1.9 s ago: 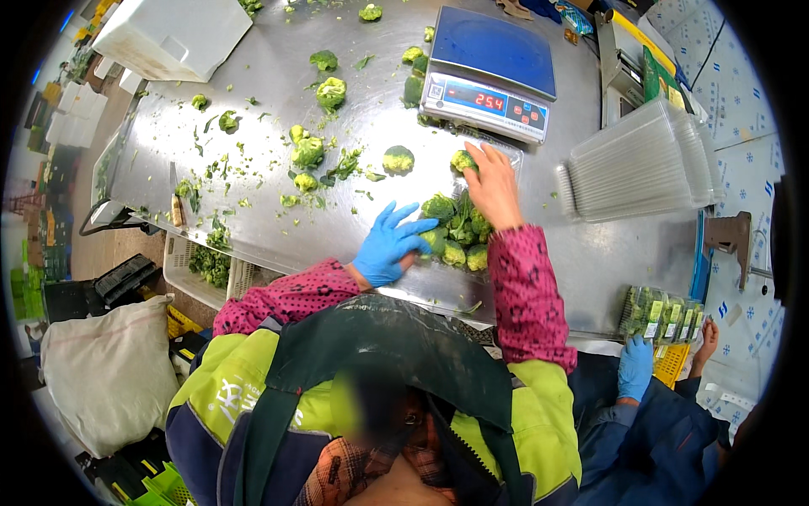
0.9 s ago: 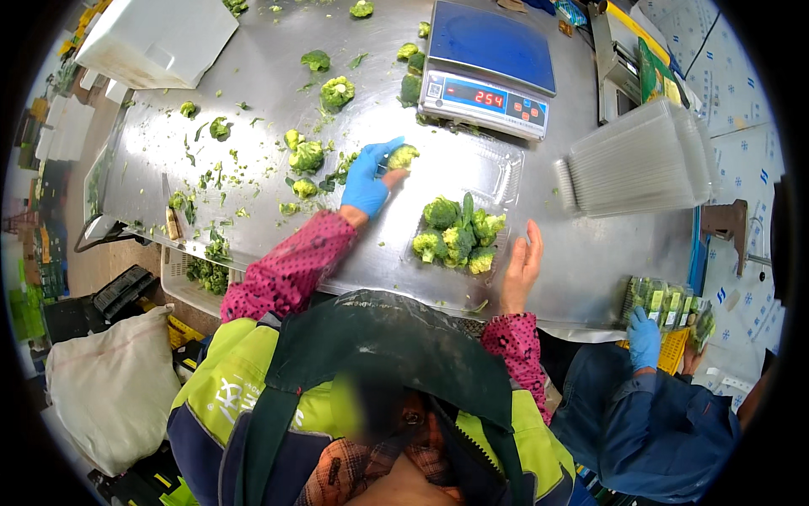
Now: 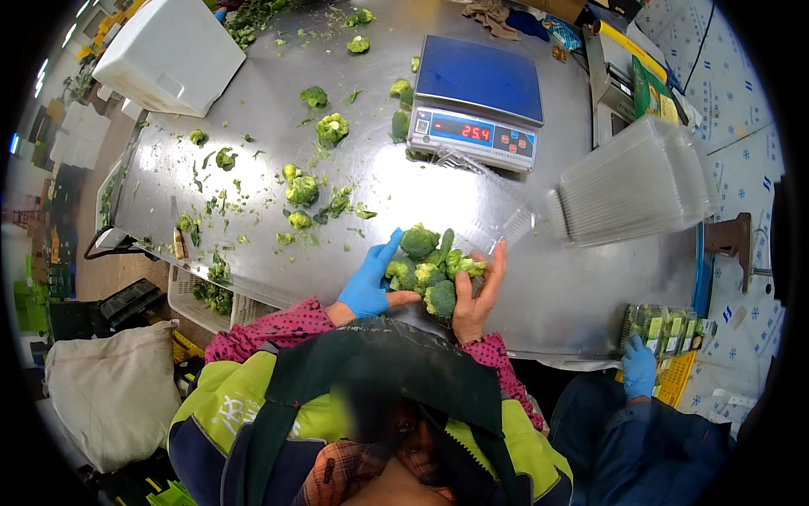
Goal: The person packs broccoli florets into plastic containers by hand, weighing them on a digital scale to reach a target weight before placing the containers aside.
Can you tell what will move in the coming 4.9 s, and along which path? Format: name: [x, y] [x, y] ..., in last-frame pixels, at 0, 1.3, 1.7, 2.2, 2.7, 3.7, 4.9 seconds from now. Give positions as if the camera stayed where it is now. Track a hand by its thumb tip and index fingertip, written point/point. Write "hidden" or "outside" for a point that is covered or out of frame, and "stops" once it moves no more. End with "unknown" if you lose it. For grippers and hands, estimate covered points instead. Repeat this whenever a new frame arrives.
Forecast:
clear plastic clamshell container: [437, 267] [477, 72] [477, 72] [477, 72] [479, 74] [441, 247] [438, 251]
large broccoli floret: [302, 191] [303, 191] [345, 215] [332, 203] hidden hidden hidden
left hand: [416, 294]/[397, 229] [315, 211]/[314, 183] [357, 224]/[354, 196] [347, 213]/[346, 186] [445, 82]/[442, 72] [434, 266]/[436, 219] [385, 237]/[395, 240]
right hand: [462, 270]/[500, 244] [464, 257]/[460, 245] [382, 256]/[390, 225] [374, 209]/[380, 174] [499, 92]/[510, 62] [447, 247]/[464, 217] [488, 274]/[507, 248]

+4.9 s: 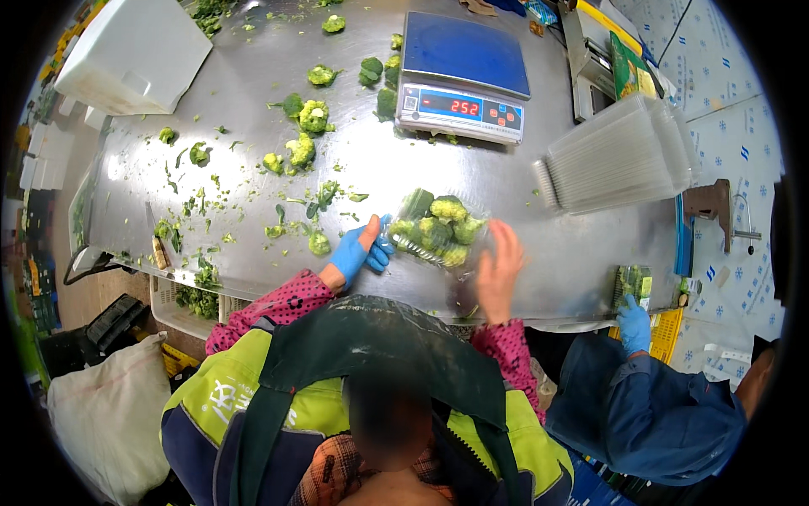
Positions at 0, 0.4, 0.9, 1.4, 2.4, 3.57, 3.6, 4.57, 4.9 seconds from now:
clear plastic clamshell container: [436, 228] [438, 232] [437, 223] [443, 216] hidden [626, 275] stops
clear plastic clamshell container: hidden hidden hidden hidden hidden [458, 218] [431, 225] [404, 244] [404, 244]
bunch of broccoli florets: hidden hidden hidden [313, 113] [313, 113] [313, 113] [313, 113] [331, 108] [321, 130]
left hand: [380, 218]/[387, 221] [388, 237]/[387, 221] [391, 245]/[389, 227] [395, 232]/[391, 227] [431, 254]/[439, 240] [313, 195]/[289, 147] [313, 189]/[288, 137] [320, 151]/[326, 81] [312, 168]/[317, 98]
right hand: [488, 246]/[504, 219] [457, 277]/[462, 266] [468, 265]/[472, 250] [473, 257]/[474, 243] [672, 188]/[678, 176] [468, 254]/[474, 245] [454, 263]/[458, 252] [382, 118]/[348, 78] [351, 150]/[346, 103]

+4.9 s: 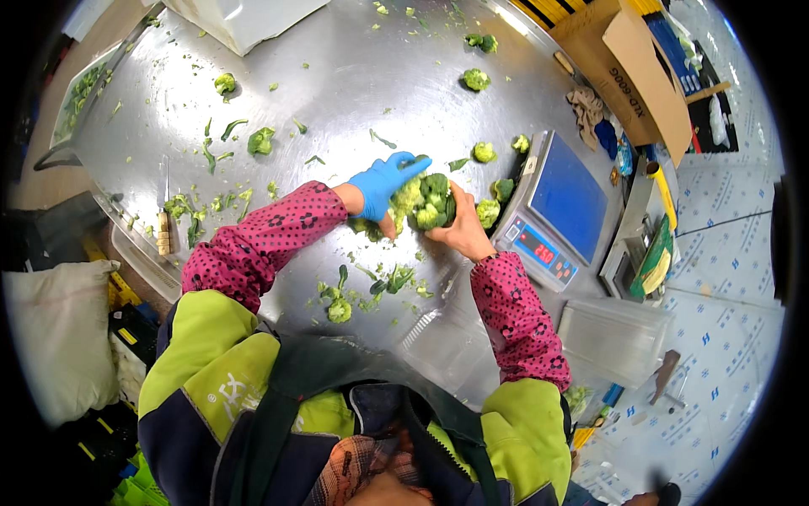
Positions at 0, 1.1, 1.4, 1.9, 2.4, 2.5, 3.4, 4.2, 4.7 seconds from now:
clear plastic clamshell container: [449, 344] [449, 344] [449, 344] [449, 344] [449, 344] [449, 344] [443, 336] [478, 338] [573, 215]
bunch of broccoli florets: [420, 202] [441, 360] [433, 351] [433, 351] [433, 351] [433, 351] [437, 342] [473, 343] [570, 221]
small broccoli floret: hidden [513, 387] [513, 387] [479, 367] [459, 339] [459, 339] [466, 329] [500, 337] [594, 218]
light green broccoli floret: [488, 213] [488, 213] [488, 213] [488, 213] [487, 199] [483, 215] [446, 330] hidden hidden
left hand: [390, 234]/[430, 163] [426, 380]/[466, 347] [433, 368]/[450, 324] [419, 358]/[434, 321] [479, 205]/[504, 161] [482, 210]/[507, 167] [427, 365]/[454, 318] [473, 329]/[498, 311] [587, 202]/[592, 178]
right hand: [432, 233]/[448, 178] [419, 370]/[453, 341] [463, 342]/[479, 321] [465, 350]/[480, 328] [438, 359]/[470, 334] [435, 354]/[472, 333] [498, 326]/[493, 309] [494, 336]/[516, 321] [608, 218]/[612, 206]

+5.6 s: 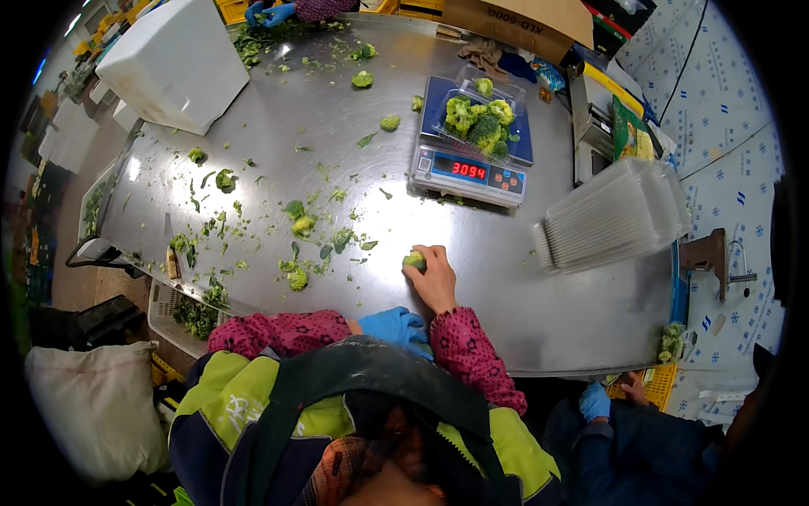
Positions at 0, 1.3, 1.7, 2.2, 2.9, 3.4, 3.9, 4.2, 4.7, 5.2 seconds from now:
clear plastic clamshell container: [479, 123] [479, 123] [479, 123] [472, 180] [441, 268] [446, 267] [446, 267] [446, 267] [445, 262] [440, 263]
bunch of broccoli florets: [478, 125] [478, 125] [478, 125] [472, 183] [438, 272] [441, 272] [441, 272] [441, 269] [441, 264] [438, 262]
small broccoli floret: [501, 111] [501, 111] [501, 111] [502, 160] [466, 252] hidden hidden hidden hidden hidden
small green broccoli floret: [483, 87] [491, 90] [508, 84] [473, 136] [441, 207] [480, 250] [512, 288] hidden hidden hidden
left hand: [405, 355]/[427, 351] [407, 177]/[415, 155] [436, 121]/[432, 110] [438, 196]/[434, 168] [403, 282]/[408, 242] [430, 283]/[429, 236] [435, 253]/[435, 228] [450, 269]/[451, 239] [412, 251]/[402, 217] [396, 268]/[390, 242]
right hand: [409, 270]/[418, 248] [495, 82]/[496, 79] [508, 91]/[516, 80] [502, 199]/[516, 185] [466, 261]/[477, 237] [453, 268]/[447, 257] [499, 288]/[511, 270] [444, 272]/[470, 243] [520, 227]/[508, 217] [474, 288]/[485, 276]

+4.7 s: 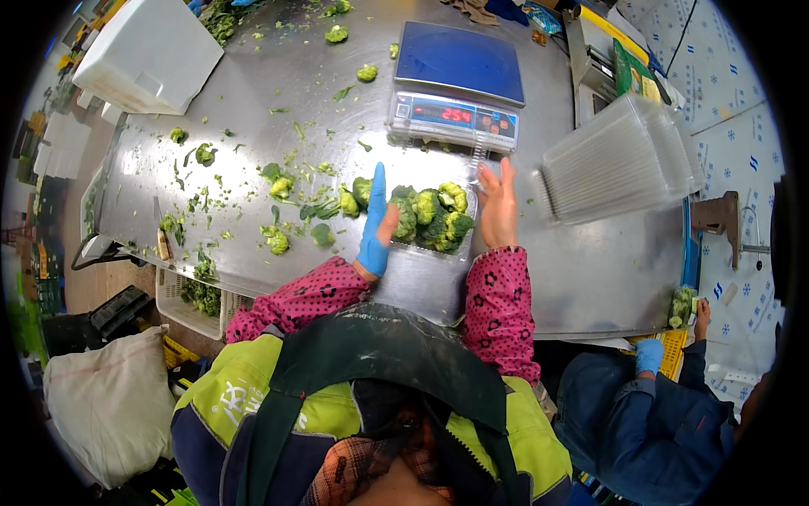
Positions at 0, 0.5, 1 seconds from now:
left hand: [389, 203]/[379, 168] [379, 223]/[372, 196] [384, 234]/[382, 218]
right hand: [513, 173]/[501, 163] [466, 241]/[479, 228] [465, 254]/[470, 237]

